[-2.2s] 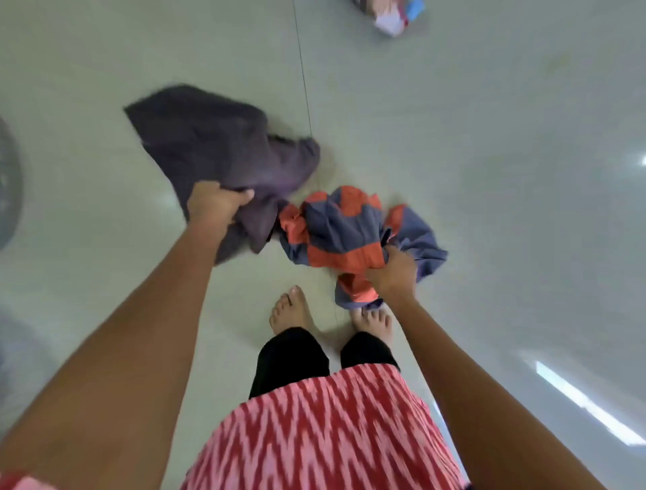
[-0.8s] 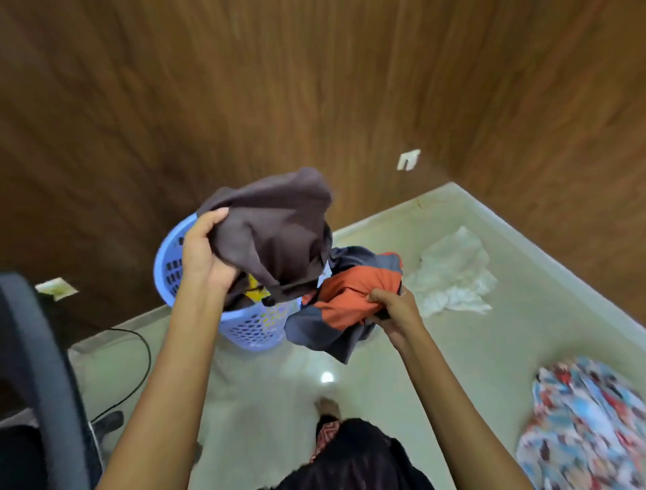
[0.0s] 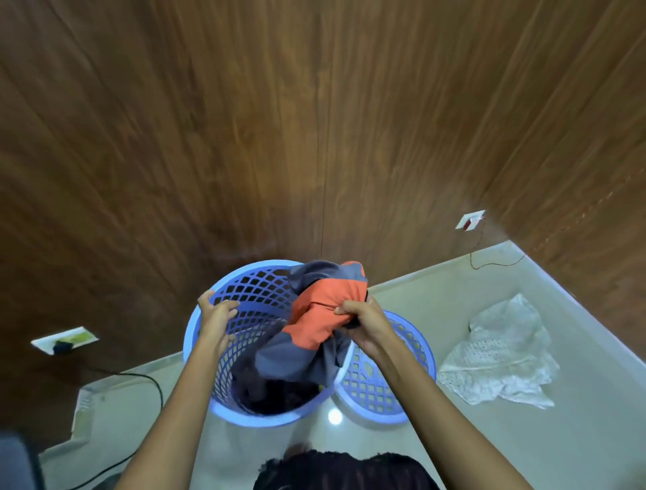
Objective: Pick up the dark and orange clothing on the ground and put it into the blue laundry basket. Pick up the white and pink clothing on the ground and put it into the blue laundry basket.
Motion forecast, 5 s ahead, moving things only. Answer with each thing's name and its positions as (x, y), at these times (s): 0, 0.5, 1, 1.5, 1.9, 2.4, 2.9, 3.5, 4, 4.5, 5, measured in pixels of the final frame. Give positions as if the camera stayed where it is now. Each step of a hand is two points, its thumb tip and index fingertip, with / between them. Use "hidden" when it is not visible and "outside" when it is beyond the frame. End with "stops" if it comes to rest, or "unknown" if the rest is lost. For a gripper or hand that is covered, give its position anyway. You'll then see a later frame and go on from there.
orange and gray garment: (313, 323) (279, 357) stops
left hand: (238, 304)/(220, 290) (272, 312)/(271, 303) (469, 415)/(470, 403) outside unknown
right hand: (335, 316)/(341, 297) (340, 350)/(338, 346) (483, 468)/(482, 455) outside unknown

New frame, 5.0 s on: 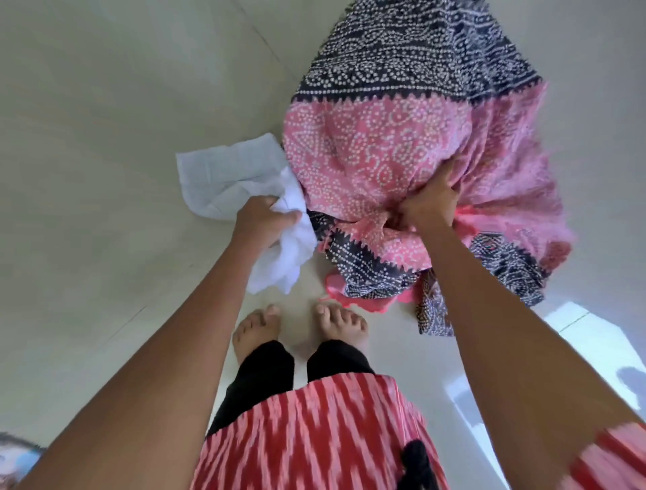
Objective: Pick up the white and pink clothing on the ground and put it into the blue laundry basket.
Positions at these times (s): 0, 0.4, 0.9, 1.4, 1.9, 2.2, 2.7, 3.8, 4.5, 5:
small white cloth: (254, 200) (172, 395) hidden hidden hidden hidden hidden hidden hidden hidden
pink and black patterned cloth: (419, 167) (391, 257) hidden hidden hidden hidden hidden outside outside hidden
left hand: (301, 212)/(289, 219) (183, 396)/(181, 385) unknown
right hand: (408, 201)/(454, 162) (477, 365)/(493, 367) unknown

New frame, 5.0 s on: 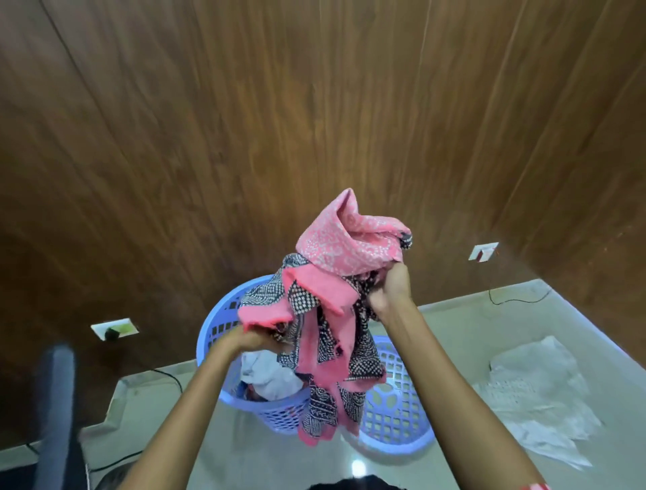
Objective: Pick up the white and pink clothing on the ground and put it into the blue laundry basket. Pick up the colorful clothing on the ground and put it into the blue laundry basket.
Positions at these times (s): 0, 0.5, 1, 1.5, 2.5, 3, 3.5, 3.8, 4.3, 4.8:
pink and black patterned cloth: (328, 298) (300, 250) (275, 288) (285, 350) stops
left hand: (293, 339)/(284, 333) (275, 290)/(269, 286) (246, 289)/(252, 287) (267, 346)/(275, 334) outside outside outside outside outside outside
right hand: (376, 253)/(366, 245) (335, 252)/(327, 237) (334, 297)/(331, 286) (333, 335)/(326, 329) outside outside outside outside outside outside

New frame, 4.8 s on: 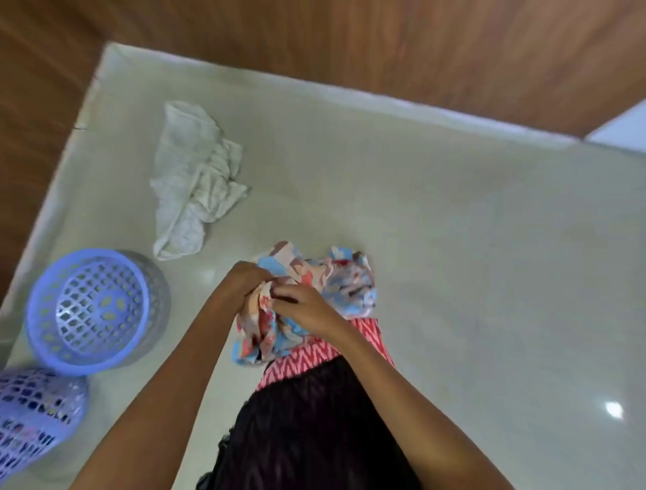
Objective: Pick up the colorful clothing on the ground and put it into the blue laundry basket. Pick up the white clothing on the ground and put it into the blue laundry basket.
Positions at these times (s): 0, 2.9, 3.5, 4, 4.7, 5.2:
colorful printed garment: (308, 298) hidden outside outside stops

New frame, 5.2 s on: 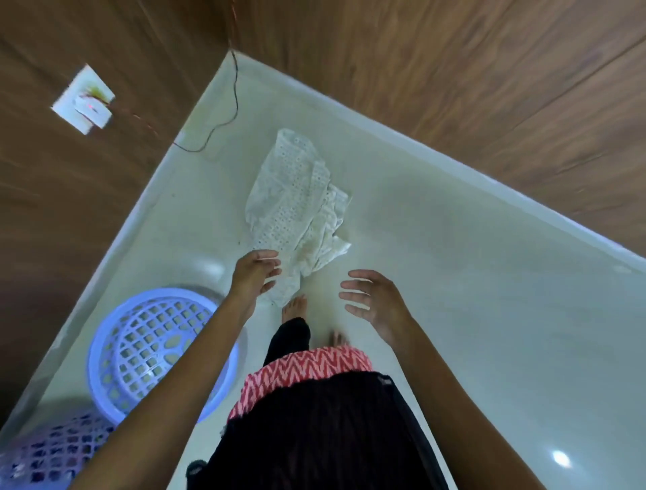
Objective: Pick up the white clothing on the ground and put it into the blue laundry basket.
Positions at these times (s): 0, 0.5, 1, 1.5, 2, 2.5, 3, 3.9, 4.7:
off-white lace garment: (297, 210) (295, 220) (311, 227) (312, 260) (81, 353) outside outside outside outside
left hand: (272, 264)/(279, 256) (282, 238)/(255, 230) (307, 254)/(296, 255) (324, 294)/(331, 281) outside unknown
right hand: (352, 280)/(348, 275) (327, 246)/(325, 243) (340, 256)/(339, 249) (318, 298)/(309, 262) outside outside unknown

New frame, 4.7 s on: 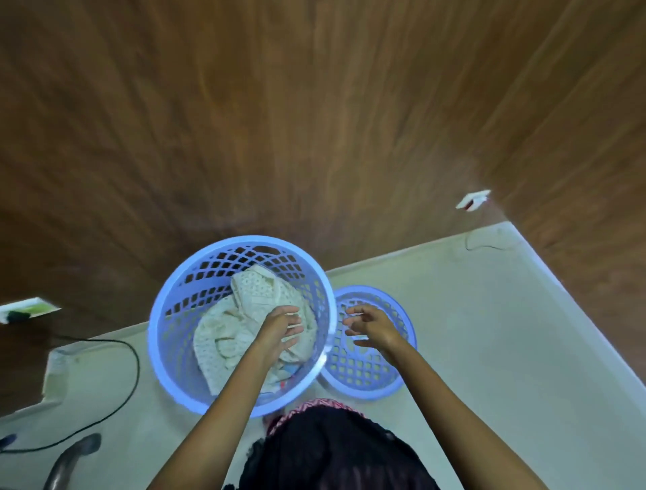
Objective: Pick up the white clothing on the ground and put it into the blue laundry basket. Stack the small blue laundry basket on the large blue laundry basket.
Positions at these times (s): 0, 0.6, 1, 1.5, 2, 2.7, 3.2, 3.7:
small blue basket: (364, 341) (364, 341) (364, 341) (373, 344) (417, 365) (403, 295) (256, 334) (246, 326)
left hand: (294, 319)/(301, 312) (383, 376)/(383, 369) (348, 387)/(341, 381) (347, 377)/(354, 382) (405, 365)/(382, 348) (458, 281)/(436, 265) (275, 292)/(248, 288) (255, 293)/(239, 280)
right hand: (351, 324)/(346, 316) (446, 388)/(441, 376) (392, 392)/(389, 380) (392, 401)/(387, 397) (449, 340)/(448, 345) (523, 305)/(516, 307) (377, 298)/(372, 290) (342, 307)/(338, 303)

